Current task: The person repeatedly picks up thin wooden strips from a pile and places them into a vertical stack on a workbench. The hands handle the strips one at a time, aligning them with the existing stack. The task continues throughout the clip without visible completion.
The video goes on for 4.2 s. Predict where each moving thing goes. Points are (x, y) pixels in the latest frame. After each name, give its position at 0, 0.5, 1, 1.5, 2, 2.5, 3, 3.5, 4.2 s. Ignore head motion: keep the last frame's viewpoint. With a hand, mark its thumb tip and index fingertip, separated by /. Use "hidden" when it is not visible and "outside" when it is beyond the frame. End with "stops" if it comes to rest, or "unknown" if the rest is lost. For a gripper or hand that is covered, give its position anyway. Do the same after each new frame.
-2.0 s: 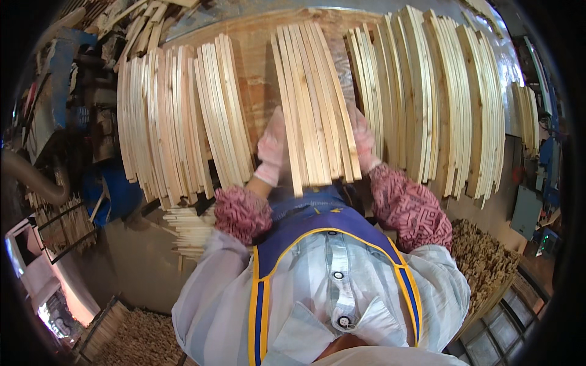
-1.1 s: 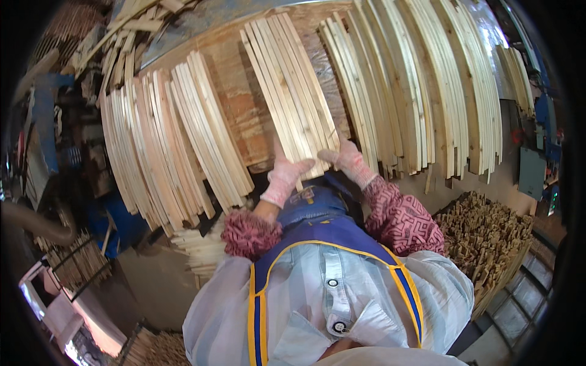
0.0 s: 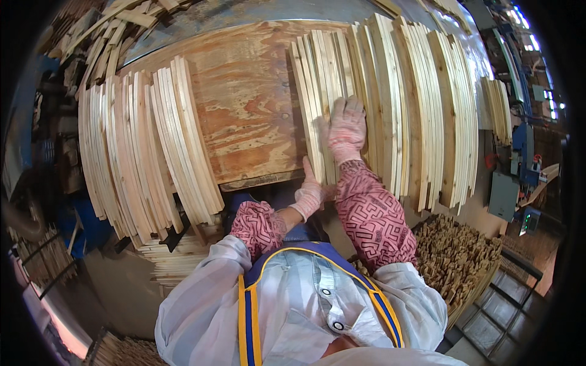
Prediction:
wide bundle of wooden strips: (324, 105) (328, 108) (330, 109) (332, 110) (350, 105) (353, 88) hidden hidden hidden
thin wooden strip: (135, 17) (135, 17) (135, 17) (135, 17) (135, 17) (135, 17) (135, 17) (176, 35) (206, 84)
thin wooden strip: hidden hidden hidden hidden hidden hidden outside outside (244, 54)
left hand: (338, 185)/(308, 160) (335, 181)/(311, 155) (343, 184)/(310, 156) (323, 154)/(314, 139) (338, 158)/(324, 132) (316, 135)/(311, 123) (146, 34)/(134, 46) (203, 65)/(217, 61) (232, 133)/(229, 129)
right hand: (319, 117)/(348, 95) (353, 113)/(362, 89) (349, 121)/(361, 91) (328, 131)/(349, 104) (343, 136)/(363, 112) (277, 64)/(284, 42) outside outside (256, 73)/(259, 65)

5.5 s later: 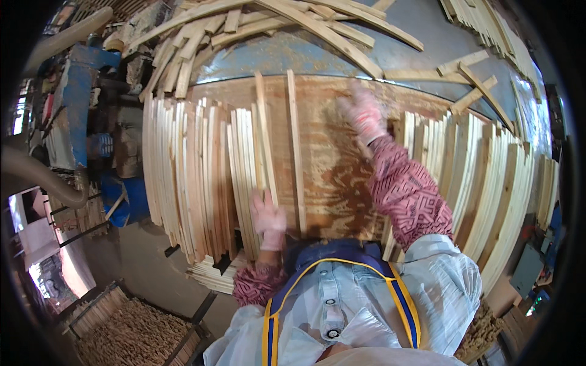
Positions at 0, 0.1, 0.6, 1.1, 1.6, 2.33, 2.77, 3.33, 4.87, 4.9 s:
flat pale wooden strip: (325, 33) (325, 33) (323, 28) (296, 128) (286, 130) (222, 261) hidden hidden hidden hidden
knotted wooden strip: (426, 76) (426, 76) (426, 76) (434, 78) (386, 89) (342, 177) (333, 170) (336, 176) (344, 89) (345, 94)
left hand: (282, 208)/(264, 187) (281, 214)/(261, 193) (289, 179)/(267, 163) (304, 168)/(303, 153) (294, 171)/(288, 158) (239, 259)/(239, 259) (233, 246)/(228, 247) (253, 237)/(247, 214) (204, 228)/(184, 215) (204, 227)/(181, 213)
right hand: (339, 104)/(349, 86) (356, 78)/(369, 61) (321, 88)/(335, 82) (397, 77)/(399, 73) (358, 100)/(356, 96) (365, 212)/(361, 194) (363, 198)/(369, 181) (339, 184)/(339, 170) (341, 136)/(338, 135) (340, 147)/(340, 143)

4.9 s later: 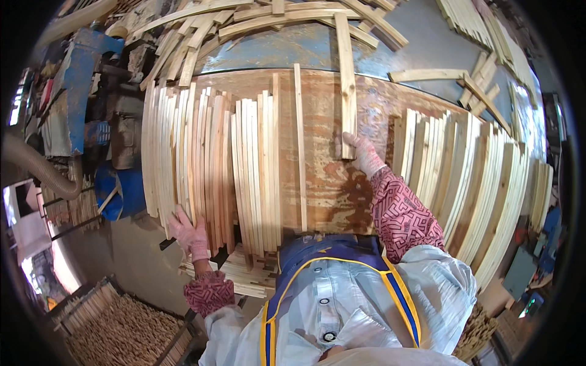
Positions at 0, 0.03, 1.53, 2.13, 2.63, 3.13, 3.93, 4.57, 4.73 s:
knotted wooden strip: (347, 85) (348, 90) (300, 140) stops
flat pale wooden strip: (375, 20) (375, 20) (365, 6) (333, 47) (327, 65) (321, 157) (211, 267) hidden hidden
pair of wooden strips: hidden hidden hidden (346, 11) (341, 4) (350, 129) (349, 131) (360, 122) (349, 137)
left hand: (200, 221)/(180, 207) (200, 221)/(177, 205) (197, 206)/(167, 191) (323, 75)/(345, 83) (333, 109)/(328, 110) (325, 201)/(322, 190) (236, 262)/(234, 265) (207, 261)/(197, 264) (227, 250)/(215, 242)
right hand: (342, 131)/(339, 130) (340, 142)/(339, 139) (393, 52)/(395, 38) (391, 39)/(399, 30) (368, 48)/(376, 54) (354, 198)/(352, 200) (350, 183)/(368, 161) (346, 188)/(360, 180) (344, 196)/(340, 189)

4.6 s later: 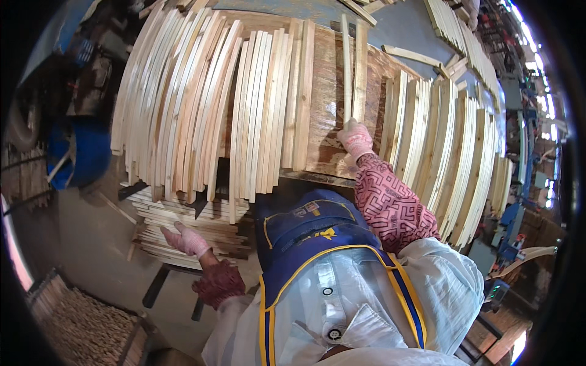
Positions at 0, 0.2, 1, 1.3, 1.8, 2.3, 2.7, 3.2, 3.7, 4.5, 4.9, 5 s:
knotted wooden strip: (304, 94) (304, 94) (295, 78) (303, 83) (233, 83) (241, 86) hidden hidden hidden hidden hidden hidden
pair of wooden strips: (354, 73) (342, 87) (361, 80) (356, 61) hidden hidden hidden hidden hidden hidden hidden hidden
reddish wooden strip: hidden hidden hidden hidden hidden outside outside outside (288, 19) (247, 81) (253, 93) (253, 93)
pair of wooden strips: hidden hidden hidden hidden hidden hidden outside outside (321, 3) (337, 90) (341, 116) (342, 119)
left hand: (174, 223)/(160, 229) (208, 194)/(193, 185) (304, 142)/(280, 129) (305, 144)/(287, 135) (245, 158)/(225, 144) (247, 157)/(220, 145) (241, 28)/(227, 17) outside (289, 43)/(294, 52) (256, 146)/(234, 118) (327, 134)/(316, 126) (336, 137)/(330, 129)
right hand: (337, 133)/(349, 129) (334, 144)/(328, 137) (364, 116)/(355, 114) (328, 112)/(356, 101) (278, 171)/(290, 143) (364, 43)/(371, 27) (374, 22)/(371, 19) (341, 5)/outside (339, 34)/(338, 30) (325, 129)/(345, 115) (346, 151)/(334, 148) (343, 150)/(333, 148)

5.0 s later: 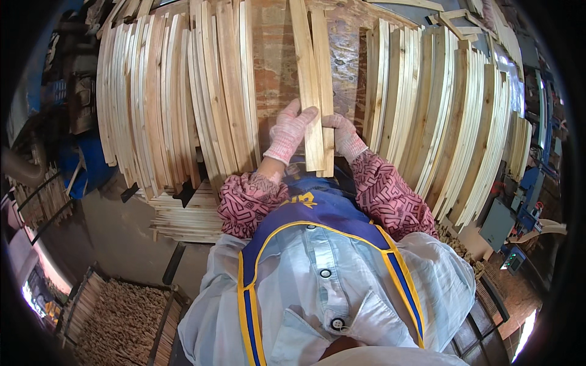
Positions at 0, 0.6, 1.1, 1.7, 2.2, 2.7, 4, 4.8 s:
pair of wooden strips: (313, 87) (309, 74) (245, 83) (149, 217) hidden hidden hidden hidden
narrow bundle of wooden strips: hidden hidden hidden hidden hidden (224, 76) (299, 89) (361, 76)
left hand: (309, 108)/(305, 99) (250, 119)/(216, 96) (232, 109)/(212, 95) (200, 216)/(189, 225) (223, 186)/(218, 183) (166, 180)/(146, 192) (277, 83)/(292, 91) (285, 124)/(281, 112)
right hand: (321, 120)/(312, 118) (302, 109)/(304, 101) (242, 123)/(255, 109) (240, 109)/(239, 90) (281, 87)/(284, 72) outside (310, 68)/(311, 65) (352, 101)/(383, 76)

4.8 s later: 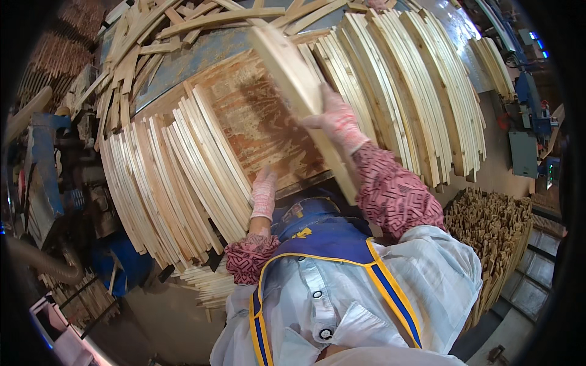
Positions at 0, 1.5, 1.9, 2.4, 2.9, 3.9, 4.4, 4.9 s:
narrow bundle of wooden strips: (302, 101) (326, 79) hidden hidden hidden hidden hidden hidden
long flat wooden strip: hidden (180, 1) (176, 15) (162, 36) (162, 36) (171, 131) (181, 145) (187, 148)
thin wooden strip: hidden (217, 6) (223, 2) (247, 53) (183, 115) hidden hidden hidden
flat pale wooden strip: hidden hidden hidden hidden hidden (208, 23) (219, 59) hidden
left hand: (272, 173)/(266, 165) (222, 83)/(242, 76) (221, 79)/(233, 79) (257, 177)/(236, 168) (219, 158)/(198, 153) (210, 179)/(199, 181) (213, 175)/(186, 170) (223, 186)/(200, 182)
right hand: (304, 125)/(320, 89) (241, 35)/(242, 38) (230, 40)/(240, 31) (276, 86)/(263, 93) (238, 134)/(233, 115) (237, 46)/(244, 32) (240, 98)/(234, 99) (201, 82)/(203, 74)

